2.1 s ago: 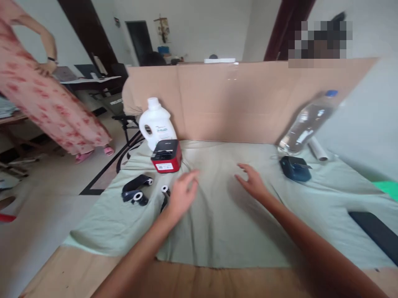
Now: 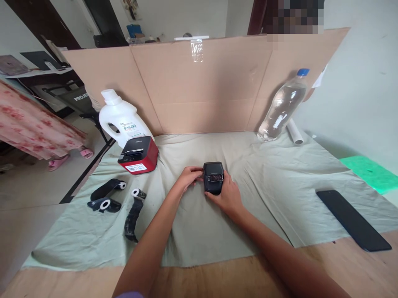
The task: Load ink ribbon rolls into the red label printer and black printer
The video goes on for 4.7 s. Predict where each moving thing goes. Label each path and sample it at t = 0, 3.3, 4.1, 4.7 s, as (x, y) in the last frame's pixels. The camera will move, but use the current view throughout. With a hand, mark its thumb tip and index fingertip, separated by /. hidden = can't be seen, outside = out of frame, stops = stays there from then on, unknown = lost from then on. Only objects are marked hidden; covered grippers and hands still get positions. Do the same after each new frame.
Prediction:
black ink ribbon roll with white core: (138, 197) (200, 161) (212, 166) hidden
right hand: (207, 192)/(222, 169) (200, 165)/(196, 160) (218, 168)/(213, 164) (218, 155)/(214, 147)

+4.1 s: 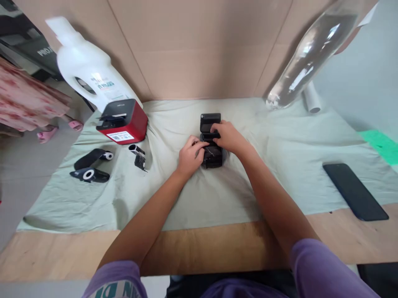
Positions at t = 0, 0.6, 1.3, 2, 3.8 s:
red label printer with black lid: (123, 122) (123, 122) (123, 122) (123, 122) (172, 108)
small black printer: (211, 149) (214, 148) (210, 152) (246, 135) (285, 127)
left hand: (201, 147)/(209, 144) (206, 158)/(213, 154) (206, 167)/(214, 160) (237, 139)/(235, 131) unknown
right hand: (216, 138)/(211, 133) (217, 122)/(213, 112) (212, 141)/(213, 132) (250, 125)/(249, 119) (172, 125)/(180, 95)

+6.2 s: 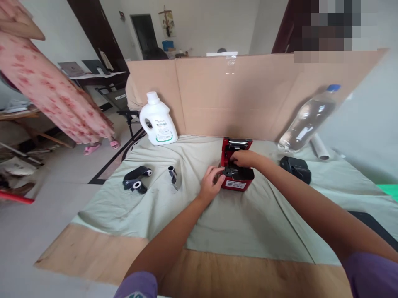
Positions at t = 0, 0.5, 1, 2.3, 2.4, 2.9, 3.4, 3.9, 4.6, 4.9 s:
thin black ink ribbon roll: (172, 173) (172, 173) (172, 173) (172, 173) (172, 173) (179, 180) (238, 159) (236, 165) hidden hidden
white roll with black ink ribbon: hidden (226, 152) (158, 160) (157, 174) (157, 175) (158, 169) stops
left hand: (224, 175)/(225, 170) (224, 177)/(224, 169) (224, 176)/(225, 168) (223, 176)/(224, 166) (223, 176)/(224, 167) (225, 178)/(226, 167) (224, 178)/(225, 167) (232, 182)/(235, 173) (234, 186)/(239, 177) (231, 181)/(232, 169)
right hand: (236, 164)/(231, 165) (226, 152)/(222, 152) (157, 160)/(156, 154) unknown

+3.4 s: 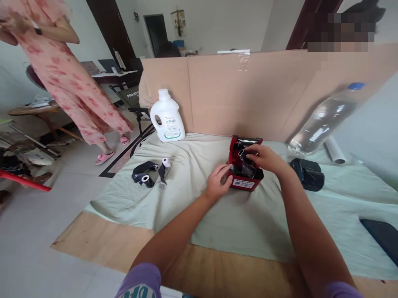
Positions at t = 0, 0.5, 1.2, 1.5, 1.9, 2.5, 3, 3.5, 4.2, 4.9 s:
left hand: (231, 176)/(233, 165) (239, 181)/(242, 172) (242, 185)/(247, 176) (239, 180)/(240, 168) (237, 179)/(237, 168) (235, 177)/(235, 163) (234, 173)/(235, 163) (230, 167)/(233, 164) (233, 161)/(232, 151) (235, 164)/(233, 154)
right hand: (245, 155)/(240, 153) (244, 158)/(241, 159) (257, 162)/(259, 150) (258, 163)/(257, 150) (257, 165)/(256, 151) stops

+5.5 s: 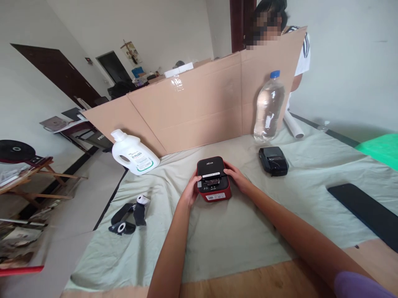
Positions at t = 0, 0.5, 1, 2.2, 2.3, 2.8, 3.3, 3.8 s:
left hand: (203, 177)/(202, 165) (214, 189)/(215, 180) (209, 182)/(213, 182) (201, 179)/(199, 164) (201, 179)/(198, 162) (210, 179)/(212, 176) (201, 179)/(198, 162) (200, 177)/(198, 162)

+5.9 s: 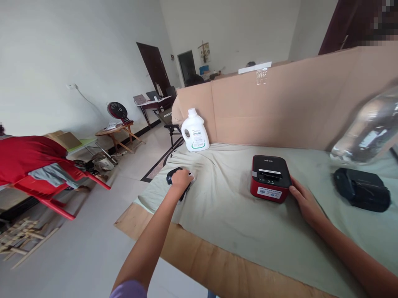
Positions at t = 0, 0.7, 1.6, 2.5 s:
red label printer with black lid: (271, 178) (213, 153) (199, 155) (199, 155)
small black printer: (362, 190) (362, 190) (362, 190) (273, 185)
left hand: (191, 177)/(189, 173) (203, 151)/(205, 148) (253, 192)/(259, 185) (307, 297)/(297, 255)
right hand: (288, 184)/(283, 173) (212, 163)/(219, 147) (303, 180)/(308, 168) (263, 192)/(286, 176)

